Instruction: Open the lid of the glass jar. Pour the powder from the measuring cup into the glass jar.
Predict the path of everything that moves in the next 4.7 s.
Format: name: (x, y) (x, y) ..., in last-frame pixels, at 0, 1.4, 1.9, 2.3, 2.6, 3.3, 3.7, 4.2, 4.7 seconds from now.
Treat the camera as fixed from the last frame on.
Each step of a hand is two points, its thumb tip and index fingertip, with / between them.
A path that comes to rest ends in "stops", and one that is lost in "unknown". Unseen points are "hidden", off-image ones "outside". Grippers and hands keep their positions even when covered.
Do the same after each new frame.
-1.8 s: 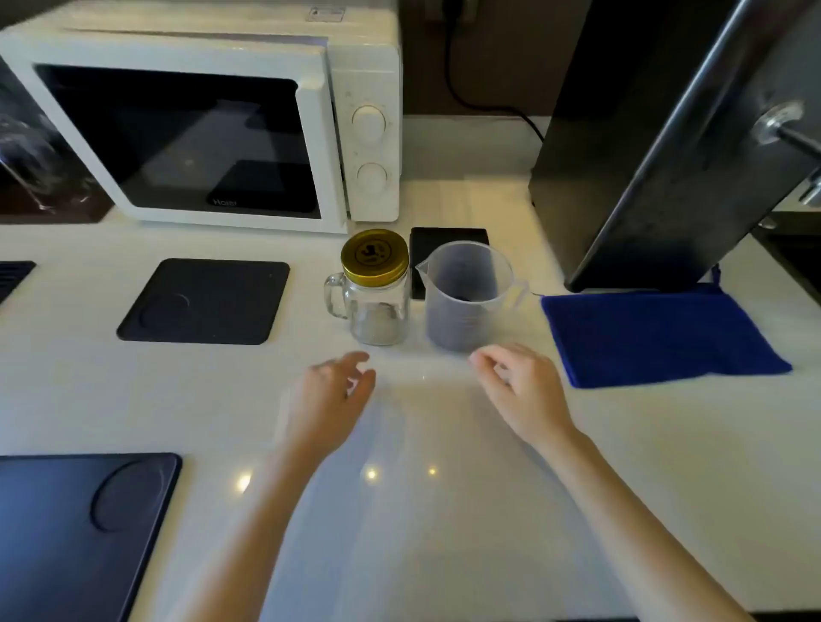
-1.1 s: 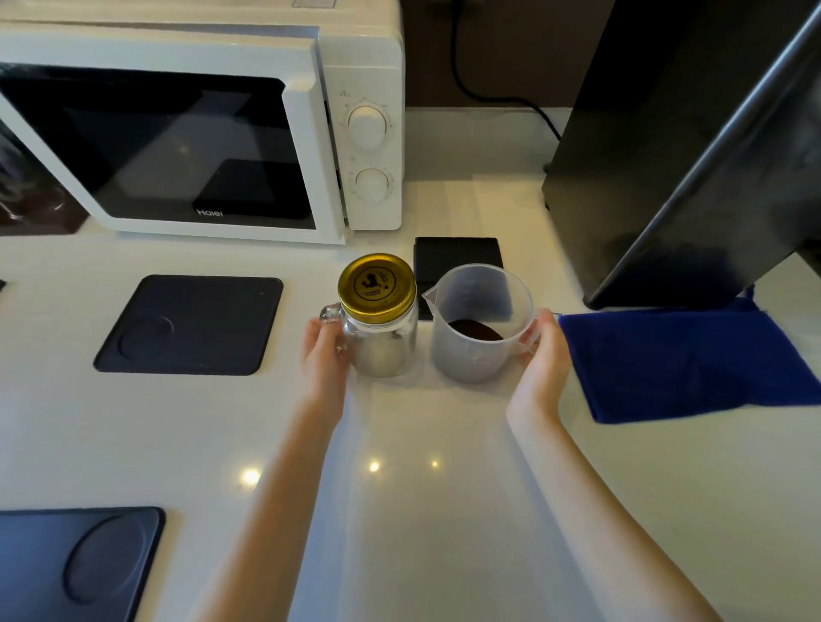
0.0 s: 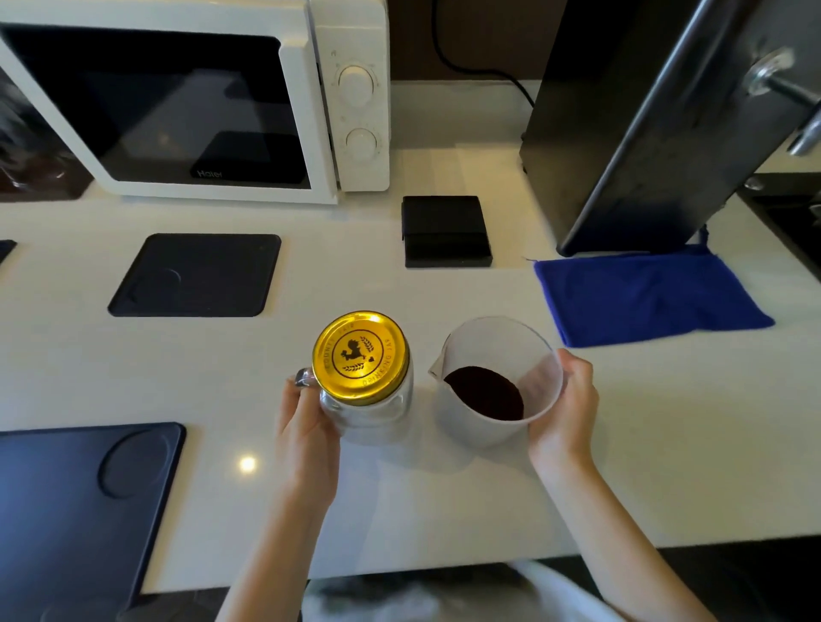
glass jar with handle: (366, 395) (376, 426) (376, 404) (375, 404) (374, 402) (371, 401) (372, 403) (374, 399) (389, 395)
gold metal jar lid: (361, 357) (359, 386) (395, 309) (441, 333) (442, 340) stops
translucent plastic measuring cup: (498, 381) (498, 395) (498, 395) (498, 395) (498, 395) (491, 397) (491, 391) (496, 390) (516, 358)
left hand: (317, 370)/(334, 369) (397, 463)/(303, 374) (396, 459)/(311, 378) (396, 459)/(316, 382) (395, 461)/(320, 382) (392, 460)/(322, 381) (312, 403)/(333, 385) (320, 392)/(334, 411) (332, 380)/(341, 409)
right hand: (544, 359)/(554, 370) (343, 446)/(332, 332) (394, 312)/(384, 258) (442, 357)/(438, 300) (448, 355)/(439, 307) (548, 367)/(536, 389) (540, 345)/(561, 380) (521, 337)/(557, 358) (566, 306)/(591, 338)

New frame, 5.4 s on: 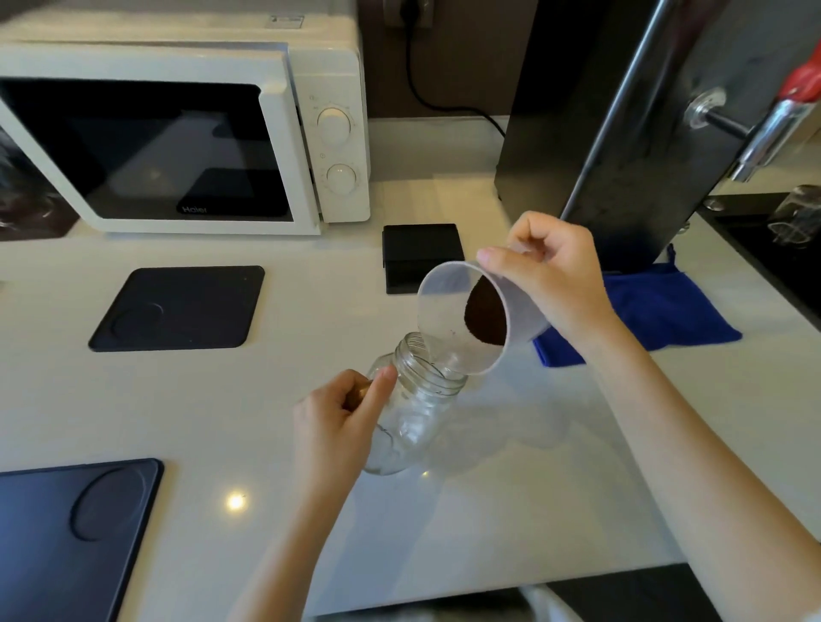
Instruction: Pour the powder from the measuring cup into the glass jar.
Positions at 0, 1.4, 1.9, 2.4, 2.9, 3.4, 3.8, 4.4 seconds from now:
glass jar with handle: (410, 408) (414, 386) stops
translucent plastic measuring cup: (482, 315) (454, 291) (457, 291) (454, 295) (455, 290) (450, 290) stops
left hand: (385, 366)/(364, 416) (386, 343)/(357, 395) (390, 345)/(366, 396) stops
right hand: (483, 244)/(507, 266) (418, 247)/(446, 247) (419, 247)/(445, 247) (414, 250)/(442, 251) (414, 245)/(443, 249) (407, 250)/(436, 253) (409, 245)/(437, 248) (403, 252)/(430, 252)

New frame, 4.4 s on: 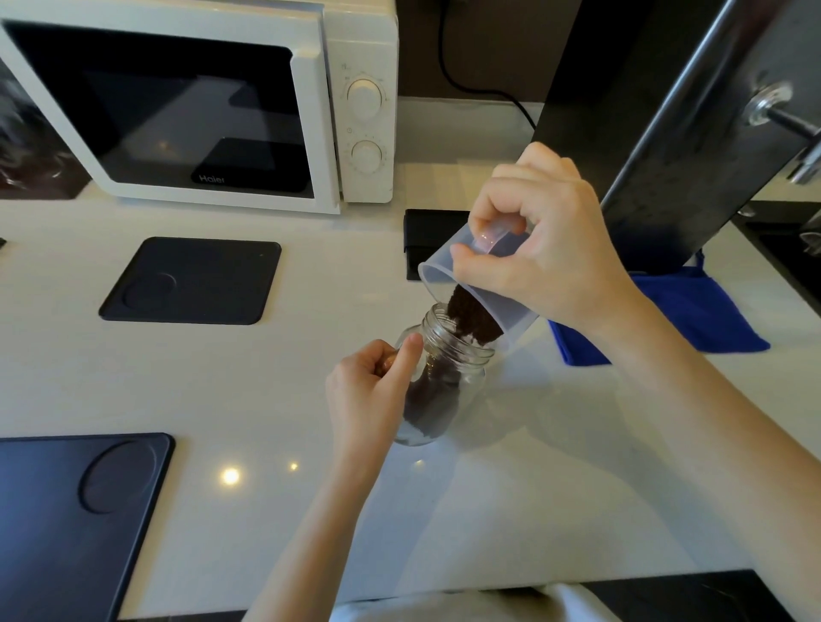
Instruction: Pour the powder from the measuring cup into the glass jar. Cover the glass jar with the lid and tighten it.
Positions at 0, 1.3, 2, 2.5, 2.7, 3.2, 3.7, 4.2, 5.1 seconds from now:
glass jar with handle: (439, 378) (437, 381) (438, 381) (439, 382) (439, 382) (441, 384) (425, 387) (394, 393) (395, 392)
translucent plastic measuring cup: (484, 278) (479, 280) (474, 279) (478, 278) (478, 279) (486, 282) (526, 295) (531, 380) (519, 403)
left hand: (413, 333)/(392, 386) (410, 335)/(390, 388) (410, 339)/(391, 390) (412, 338)/(387, 392) (411, 339)/(388, 393) (415, 343)/(388, 397) (375, 342)/(357, 400) (341, 375)/(328, 401) (353, 427)/(328, 386)
right hand: (449, 235)/(476, 237) (435, 243)/(468, 249) (430, 250)/(468, 257) (430, 263)/(470, 265) (430, 262)/(469, 266) (444, 258)/(483, 262) (570, 234)/(564, 254) (578, 352)/(590, 368) (484, 355)/(459, 311)

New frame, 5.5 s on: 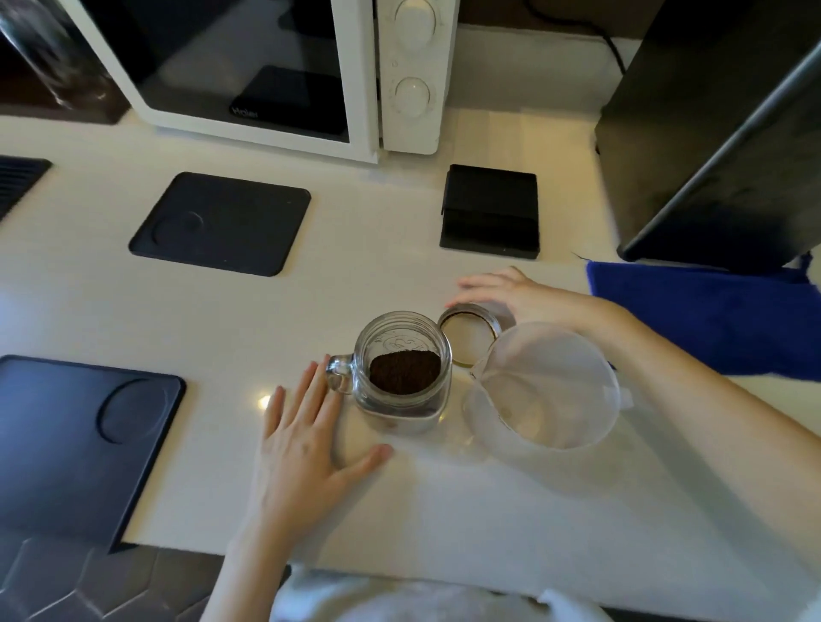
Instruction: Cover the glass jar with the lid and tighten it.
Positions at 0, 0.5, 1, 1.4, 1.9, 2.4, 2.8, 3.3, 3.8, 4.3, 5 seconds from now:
glass jar with handle: (403, 373) (403, 373) (394, 376) (385, 382) (388, 392) (386, 393) (389, 396) (390, 397) (389, 396) (392, 345) (411, 252)
gold metal jar lid: (468, 336) (496, 266) (420, 321) (379, 345) (397, 355) (393, 356) (396, 358) (396, 360) (405, 354) (407, 300) (417, 196)
left hand: (390, 441)/(351, 363) (394, 451)/(347, 355) (419, 423)/(377, 324) (417, 421)/(380, 333) (419, 424)/(377, 328) (419, 425)/(379, 330) (421, 426)/(379, 332) (420, 426)/(381, 332) (421, 427)/(381, 332) (422, 368)/(386, 289) (429, 252)/(395, 198)
right hand: (480, 352)/(443, 298) (493, 307)/(475, 220) (420, 387)/(400, 252) (391, 391)/(348, 273) (392, 405)/(363, 307) (345, 412)/(398, 317) (392, 407)/(370, 283) (381, 403)/(377, 281) (367, 415)/(381, 307) (362, 347)/(390, 260) (389, 229)/(409, 157)

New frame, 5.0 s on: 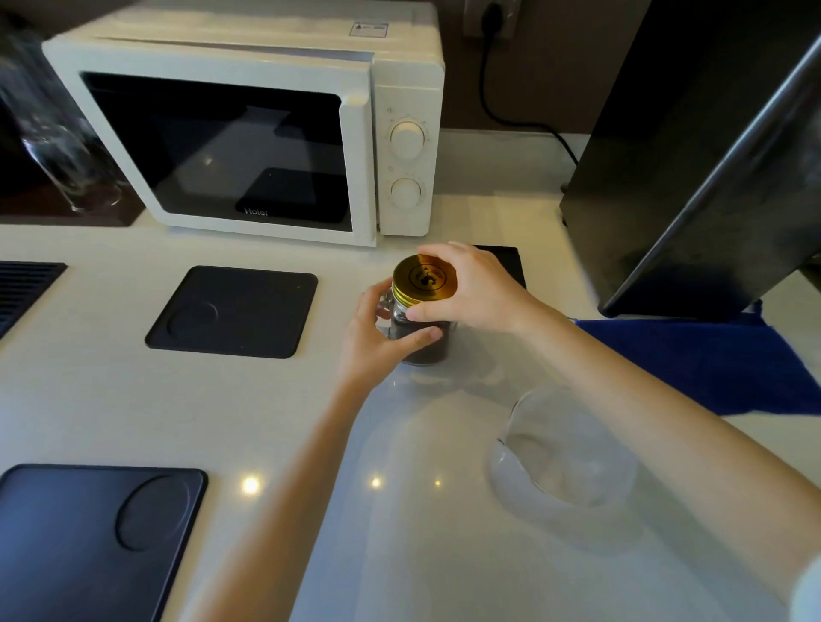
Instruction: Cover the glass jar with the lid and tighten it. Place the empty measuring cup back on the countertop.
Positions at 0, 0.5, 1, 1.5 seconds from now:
translucent plastic measuring cup: (564, 451) (564, 451) (547, 448) (544, 390)
left hand: (440, 327)/(402, 280) (403, 375)/(382, 350) (402, 417)/(408, 387) (405, 420)/(409, 389)
right hand: (404, 311)/(415, 248) (546, 321)/(530, 320) (641, 422)/(625, 446) (611, 358)/(621, 387)

